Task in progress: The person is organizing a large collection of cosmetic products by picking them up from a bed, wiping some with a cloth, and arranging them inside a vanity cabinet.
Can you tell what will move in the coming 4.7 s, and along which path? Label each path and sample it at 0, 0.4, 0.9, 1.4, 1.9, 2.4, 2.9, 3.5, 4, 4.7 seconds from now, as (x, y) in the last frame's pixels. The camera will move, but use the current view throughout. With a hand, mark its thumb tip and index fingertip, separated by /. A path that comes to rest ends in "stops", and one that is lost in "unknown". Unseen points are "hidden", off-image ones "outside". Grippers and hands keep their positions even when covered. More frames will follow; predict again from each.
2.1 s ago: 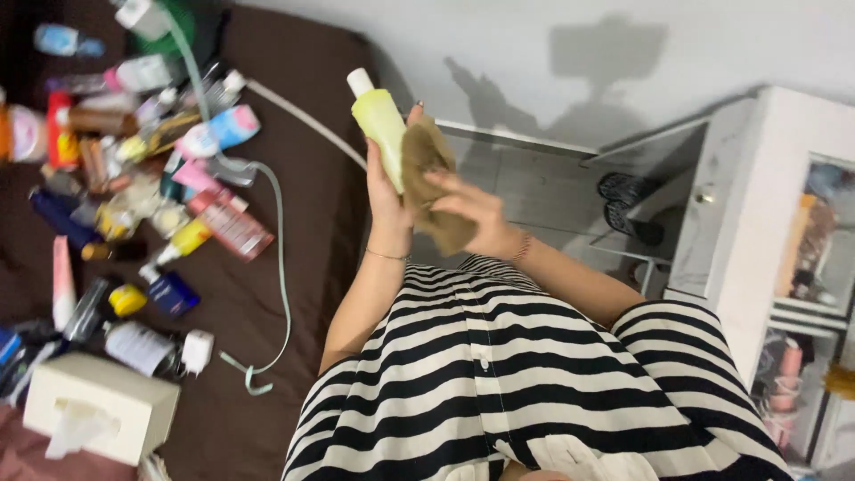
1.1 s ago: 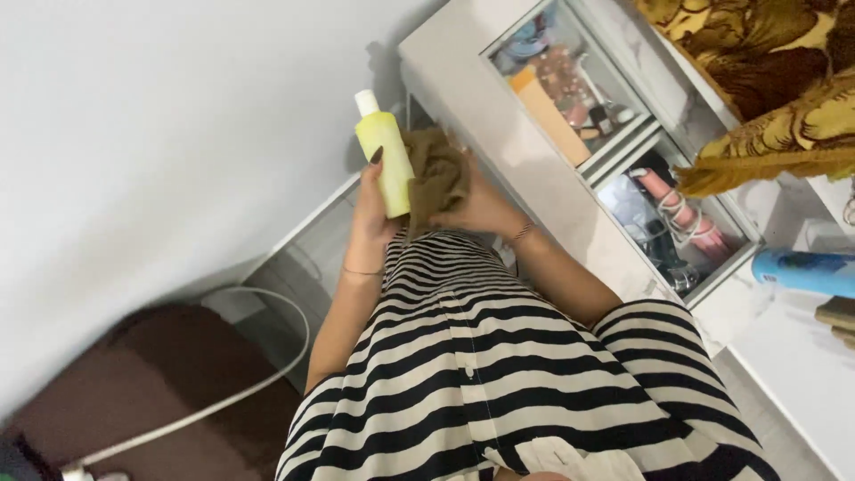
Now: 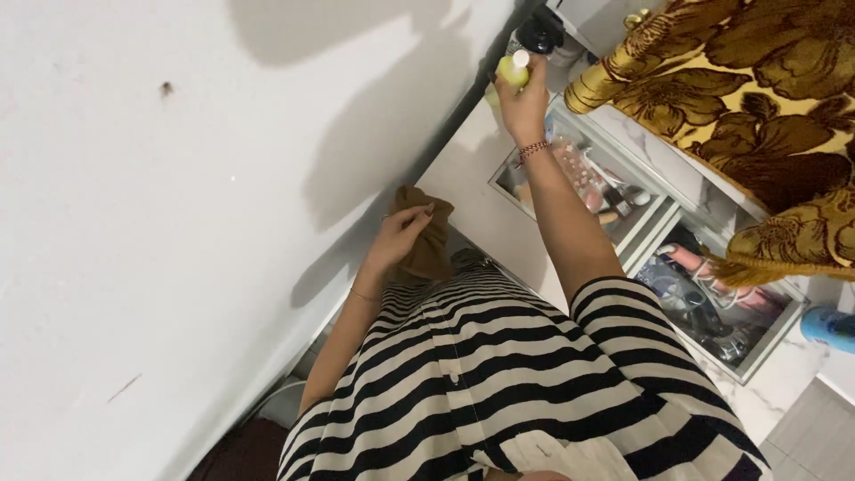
pale yellow bottle with white cap: (512, 72) (506, 72) (481, 136) hidden hidden hidden hidden hidden hidden hidden
brown cloth: (421, 238) (424, 240) (416, 310) (387, 431) outside outside outside outside outside outside
left hand: (428, 211)/(432, 205) (433, 214)/(438, 206) (400, 312)/(397, 281) (370, 429)/(342, 422) outside outside outside outside outside outside
right hand: (496, 74)/(522, 58) (493, 85)/(527, 63) (406, 252)/(389, 249) (380, 440)/(360, 408) outside outside outside outside outside outside

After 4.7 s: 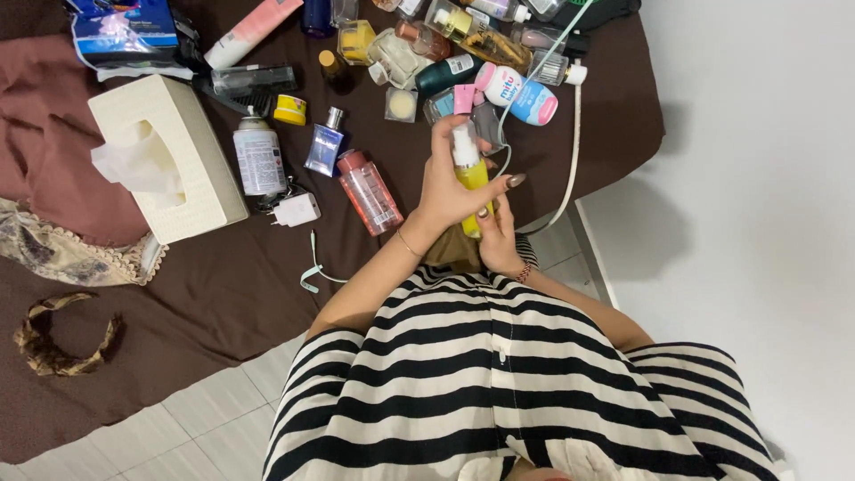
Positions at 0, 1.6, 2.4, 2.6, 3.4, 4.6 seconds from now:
brown cloth: (461, 240) (473, 250) (537, 107) (542, 101) (554, 124) (529, 198)
bright yellow pump bottle: (472, 180) (513, 192) (506, 182) (504, 168) (511, 183) (419, 124)
left hand: (508, 182)/(460, 118) (514, 237)/(529, 180) (502, 166)/(512, 117) (488, 150)/(501, 108) (518, 181)/(519, 129) (382, 113)/(430, 89)
right hand: (480, 206)/(487, 172) (504, 225)/(522, 188) (529, 164)/(558, 133) (534, 151)/(557, 114) (549, 164)/(568, 86) (548, 218)/(549, 181)

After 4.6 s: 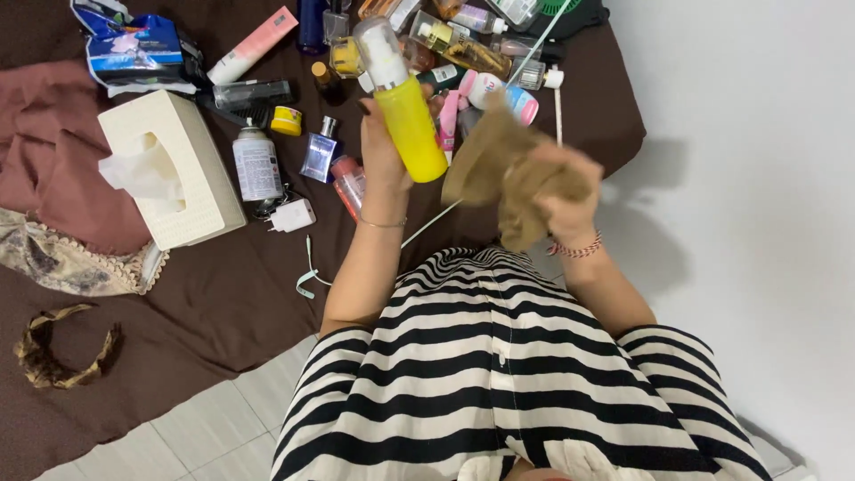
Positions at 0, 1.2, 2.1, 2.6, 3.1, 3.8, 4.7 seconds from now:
brown cloth: (510, 174) (507, 126) (532, 127) (471, 122) (498, 85) (497, 103) (671, 204)
bright yellow pump bottle: (403, 107) (485, 132) (504, 174) (466, 157) (481, 151) (475, 152) (700, 233)
left hand: (369, 98)/(413, 77) (479, 138)/(470, 80) (500, 183)/(505, 152) (459, 118)/(470, 86) (493, 169)/(487, 131) (455, 155)/(465, 98) (626, 199)/(642, 166)
right hand: (528, 190)/(528, 157) (496, 130)/(508, 90) (532, 114)/(527, 87) (449, 169)/(451, 138) (470, 118)/(469, 107) (514, 148)/(518, 124) (637, 262)/(663, 213)

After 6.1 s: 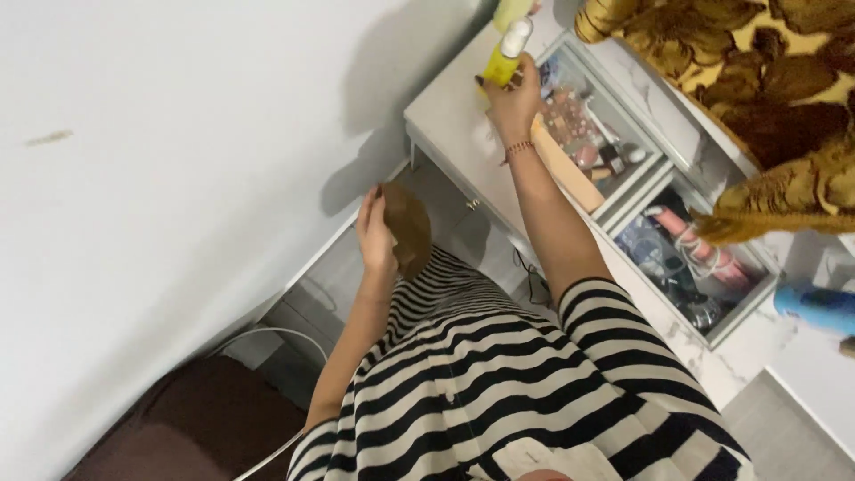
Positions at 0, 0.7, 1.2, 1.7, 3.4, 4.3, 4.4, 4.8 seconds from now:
brown cloth: (405, 230) (379, 245) (325, 286) outside outside outside outside outside
bright yellow pump bottle: (506, 56) (505, 9) (482, 30) stops
left hand: (377, 195)/(375, 186) (349, 221)/(352, 209) (281, 269)/(279, 259) outside unknown
right hand: (477, 78)/(504, 56) (484, 32)/(532, 19) (316, 255)/(307, 234) outside/(177, 480) outside outside outside outside

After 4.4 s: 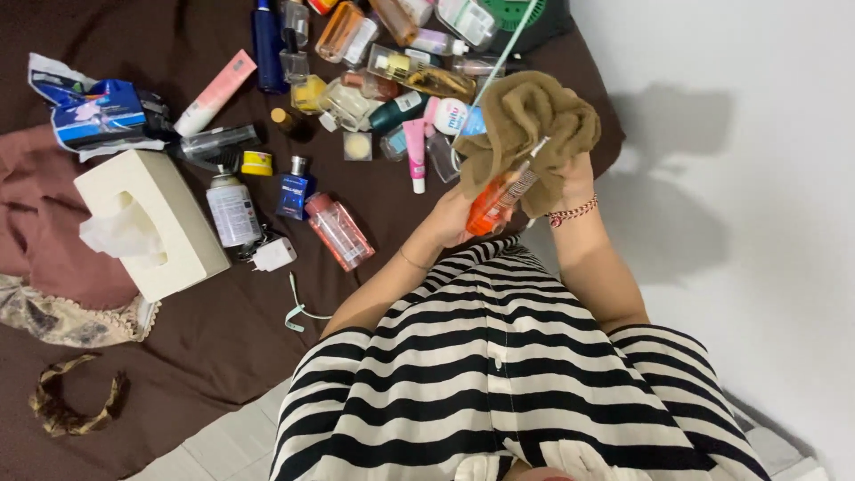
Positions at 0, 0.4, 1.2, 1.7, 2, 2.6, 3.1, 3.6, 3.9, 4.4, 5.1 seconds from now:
brown cloth: (530, 130) (552, 114) (479, 123) (476, 162) (491, 236) (688, 279) (765, 433) (778, 479) (747, 451) (750, 443) (744, 428)
orange bottle with white cap: (504, 194) (521, 162) (462, 147) (450, 131) (508, 169) (652, 240) (763, 412) outside outside outside outside
left hand: (491, 182)/(502, 176) (513, 197)/(505, 165) (462, 165)/(453, 125) (451, 157)/(441, 123) (515, 202)/(499, 164) (653, 264)/(663, 239) (793, 433)/(789, 420) outside/(785, 480) (774, 468)/(763, 445) (778, 460)/(762, 437) (770, 442)/(758, 425)
right hand: (523, 108)/(548, 77) (593, 118)/(590, 97) (469, 157)/(472, 127) (463, 174)/(470, 146) (503, 173)/(487, 165) (679, 295)/(695, 270) (792, 465)/outside outside outside outside outside

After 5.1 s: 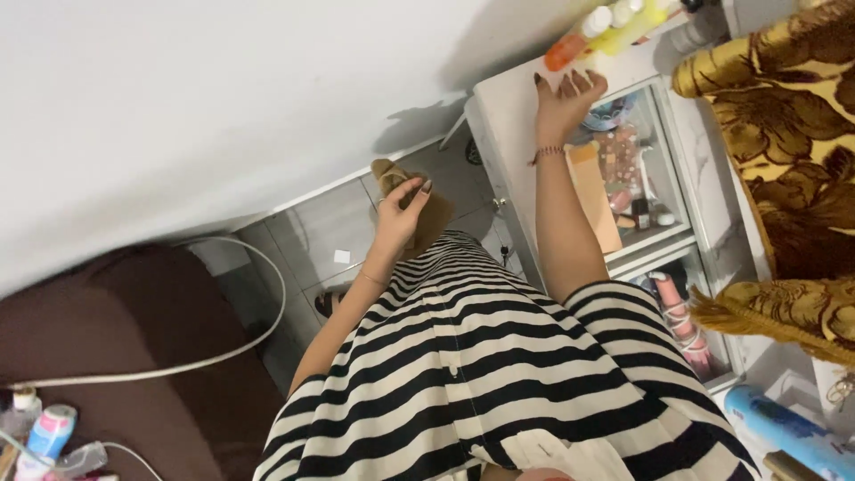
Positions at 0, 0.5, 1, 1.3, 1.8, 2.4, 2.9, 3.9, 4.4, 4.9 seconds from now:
brown cloth: (414, 207) (318, 250) (138, 425) outside outside outside outside outside (62, 435) (249, 319)
round white and pink jar: outside outside outside outside outside outside outside (69, 412) (148, 329) (273, 317)
left hand: (427, 187)/(424, 179) (298, 234)/(276, 217) (88, 449)/(95, 430) outside outside outside outside outside (111, 368)/(139, 339) (206, 313)/(238, 294)
right hand: (538, 75)/(581, 71) (310, 239)/(315, 208) (134, 440)/(116, 393) outside outside outside outside outside outside/(85, 475) (239, 321)/(242, 301)

